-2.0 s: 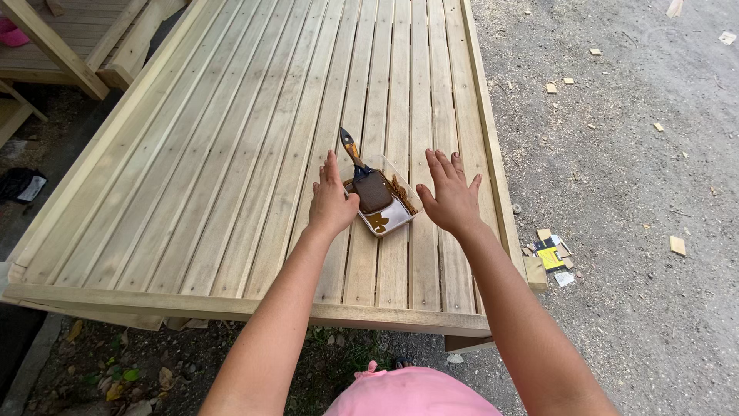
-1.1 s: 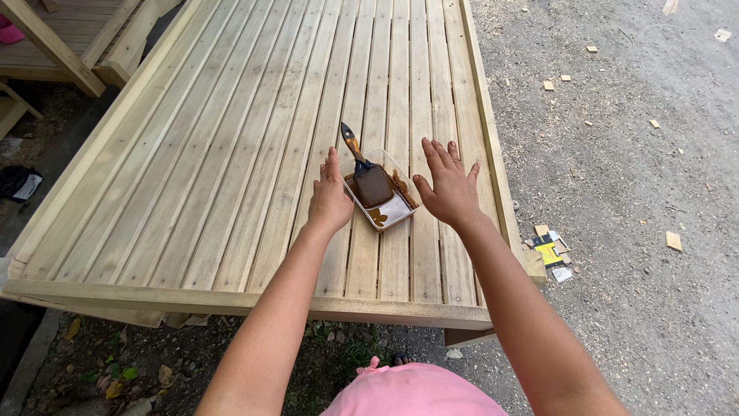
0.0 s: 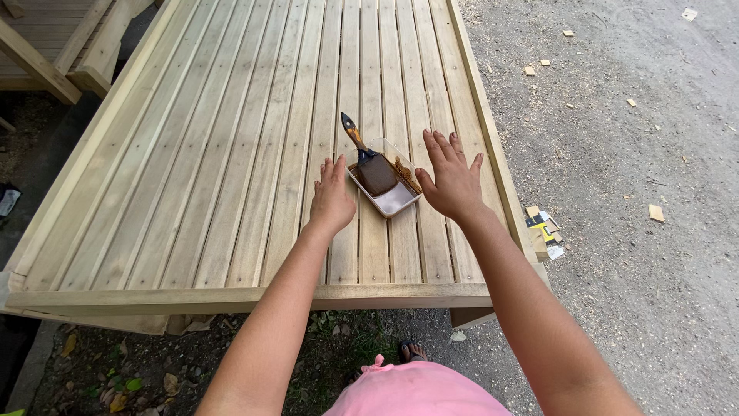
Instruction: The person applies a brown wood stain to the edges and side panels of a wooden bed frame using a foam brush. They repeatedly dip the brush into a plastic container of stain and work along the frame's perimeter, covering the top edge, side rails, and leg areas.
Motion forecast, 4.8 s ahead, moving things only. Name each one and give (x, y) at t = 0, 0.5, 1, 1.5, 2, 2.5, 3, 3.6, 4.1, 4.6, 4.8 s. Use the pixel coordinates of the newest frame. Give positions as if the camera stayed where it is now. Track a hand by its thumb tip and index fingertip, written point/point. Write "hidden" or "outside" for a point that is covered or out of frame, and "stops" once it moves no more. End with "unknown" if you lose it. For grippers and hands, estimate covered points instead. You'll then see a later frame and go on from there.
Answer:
foam-covered brush with orange and black handle: (367, 156) (367, 156) (367, 156) (367, 156) (403, 141) (398, 130) (410, 126) (407, 144) (400, 152) stops
left hand: (338, 198)/(338, 155) (346, 201)/(344, 159) (361, 200)/(341, 181) (346, 156)/(343, 152) (379, 125)/(379, 127) (333, 145)/(331, 142) (355, 171)/(333, 145) (392, 212)/(342, 154) (342, 146)/(351, 153) (358, 144)/(368, 160) (364, 144)/(371, 161)
right hand: (418, 170)/(427, 132) (415, 183)/(424, 144) (419, 180)/(426, 146) (416, 167)/(417, 163) (418, 123)/(420, 122) (397, 134)/(401, 133) (420, 141)/(421, 135) (422, 143)/(421, 149) (410, 155)/(411, 160) (407, 150)/(410, 158) (406, 148)/(409, 156)

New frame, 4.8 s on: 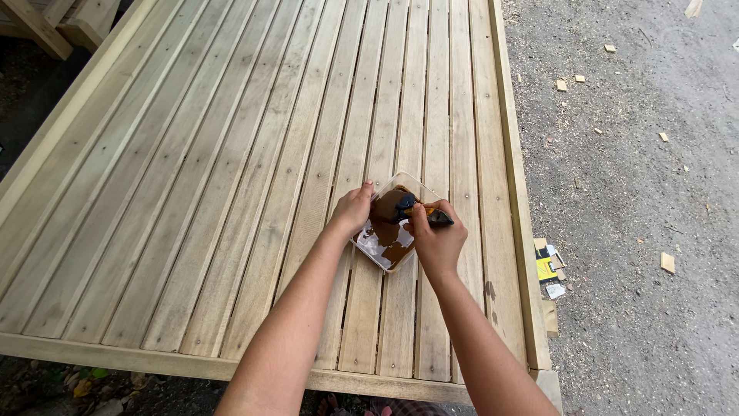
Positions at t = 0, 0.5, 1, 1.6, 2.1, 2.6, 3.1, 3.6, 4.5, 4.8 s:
foam-covered brush with orange and black handle: (409, 209) (407, 207) (435, 217) (495, 270) (601, 382) (587, 379) (582, 400) (612, 392) (585, 366) (581, 362)
left hand: (369, 179)/(375, 195) (370, 184)/(373, 192) (354, 195)/(354, 184) (371, 253)/(360, 221) (432, 311)/(420, 274) (452, 358)/(436, 316) (448, 370)/(434, 327) (461, 386)/(448, 341) (488, 371)/(474, 329) (487, 373)/(473, 331)
right hand: (416, 203)/(419, 212) (414, 202)/(415, 208) (459, 214)/(454, 219) (532, 287)/(510, 292) (650, 389)/(629, 391) (608, 384)/(611, 384) (604, 403)/(611, 411) (620, 386)/(624, 397) (607, 366)/(612, 374) (605, 367)/(610, 373)

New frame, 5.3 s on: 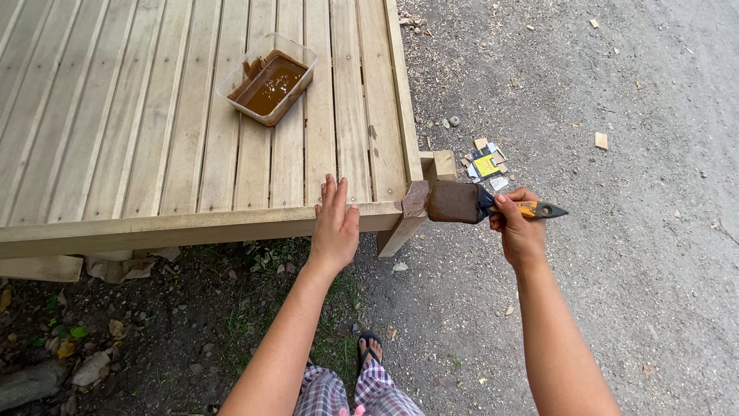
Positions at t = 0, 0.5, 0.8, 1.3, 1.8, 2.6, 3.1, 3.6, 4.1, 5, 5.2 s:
foam-covered brush with orange and black handle: (488, 205) (515, 208) (473, 198) (377, 193) (235, 198) (413, 179) (419, 183) (232, 202) (148, 201) (229, 174) (180, 187)
left hand: (353, 204)/(340, 179) (333, 210)/(321, 184) (324, 212)/(310, 185) (244, 221)/(229, 197) (144, 236)/(126, 211) (230, 206)/(213, 184) (254, 207)/(234, 187) (145, 211)/(109, 186) (55, 255)/(36, 239) (43, 246)/(17, 238) (41, 245)/(15, 237)
right hand: (502, 198)/(505, 203) (524, 197)/(529, 202) (482, 189)/(486, 195) (381, 182)/(388, 187) (233, 184)/(246, 188) (414, 167)/(422, 171) (421, 171)/(429, 174) (225, 191)/(239, 196) (138, 191)/(155, 192) (223, 162)/(236, 164) (175, 177)/(187, 176)

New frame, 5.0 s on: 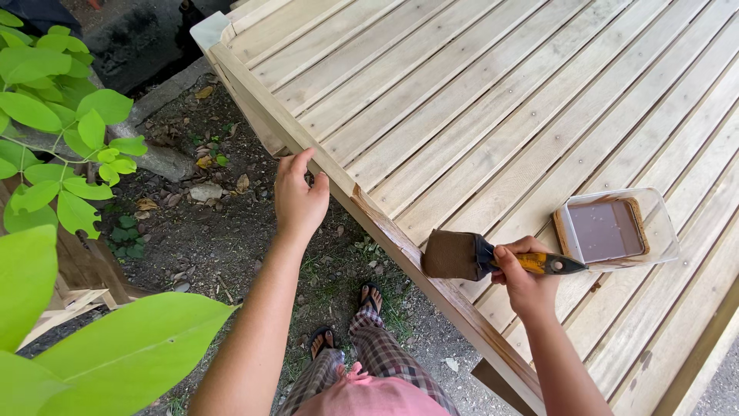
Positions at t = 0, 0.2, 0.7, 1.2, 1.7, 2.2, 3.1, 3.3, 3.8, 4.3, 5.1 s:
foam-covered brush with orange and black handle: (490, 258) (448, 231) (421, 203) (374, 156) (433, 199) (320, 97) (249, 24) (277, 49) (273, 46) (279, 30) (286, 65)
left hand: (322, 175)/(312, 150) (321, 173)/(312, 148) (298, 167)/(287, 144) (272, 161)/(264, 140) (277, 142)/(271, 121) (233, 131)/(224, 111) (194, 84)/(188, 66) (198, 79)/(192, 63) (191, 82)/(184, 67) (193, 73)/(185, 55) (190, 27)/(193, 13)
right hand: (498, 247)/(504, 256) (454, 223)/(460, 228) (423, 192)/(431, 200) (379, 148)/(389, 155) (440, 190)/(446, 195) (321, 84)/(331, 91) (250, 10)/(262, 23) (279, 36)/(288, 47) (277, 32)/(286, 43) (281, 12)/(288, 22) (293, 55)/(298, 64)

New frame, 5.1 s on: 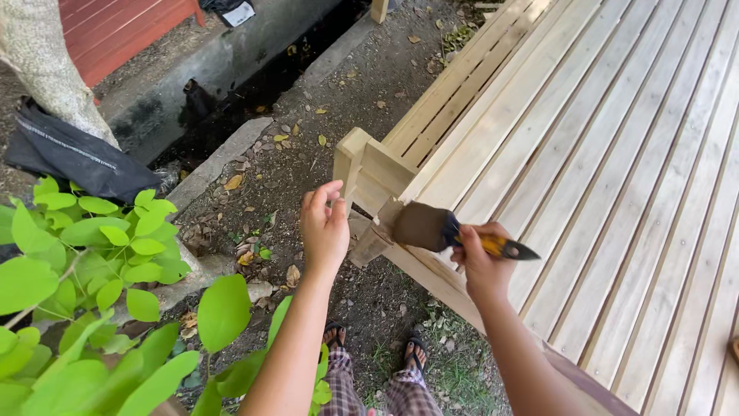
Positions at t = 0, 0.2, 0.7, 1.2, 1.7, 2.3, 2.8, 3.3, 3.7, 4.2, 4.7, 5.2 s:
foam-covered brush with orange and black handle: (455, 233) (444, 211) (426, 214) (436, 224) (459, 260) (445, 234) (453, 228) (505, 298) (445, 237) (582, 365) (453, 262) (602, 380)
left hand: (339, 201)/(338, 185) (342, 201)/(344, 184) (336, 202)/(337, 185) (351, 197)/(353, 182) (358, 191)/(360, 178) (356, 193)/(359, 179) (359, 188)/(362, 178) (380, 198)/(385, 181) (381, 210)/(387, 193) (423, 225)/(429, 209) (395, 240)/(402, 221) (454, 251)/(460, 234)
right hand: (464, 225)/(468, 232) (454, 205)/(457, 212) (439, 207)/(441, 213) (446, 216)/(447, 223) (467, 257)/(468, 260) (457, 229)/(458, 234) (461, 220)/(462, 227) (513, 293)/(514, 299) (454, 229)/(455, 237) (596, 360)/(595, 366) (463, 254)/(462, 261) (615, 374)/(615, 379)

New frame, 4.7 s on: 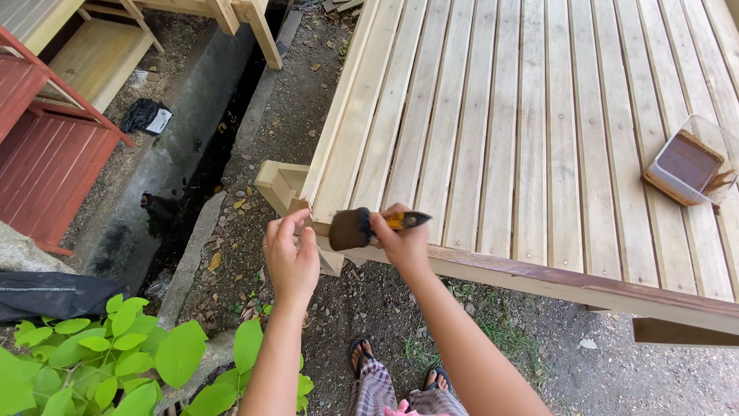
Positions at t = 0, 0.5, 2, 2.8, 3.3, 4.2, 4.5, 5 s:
foam-covered brush with orange and black handle: (372, 225) (542, 259) (389, 230) (658, 281) outside outside outside (653, 271)
left hand: (307, 230)/(307, 213) (358, 216)/(358, 200) (312, 214)/(313, 197) (498, 235)/(505, 221) (622, 264)/(625, 252) (669, 287)/(669, 274) (610, 260)/(613, 247) (478, 222)/(484, 209)
right hand: (375, 215)/(379, 221) (548, 248)/(551, 253) (384, 222)/(391, 226) (659, 270)/(665, 276) outside outside outside (635, 263)/(660, 275)

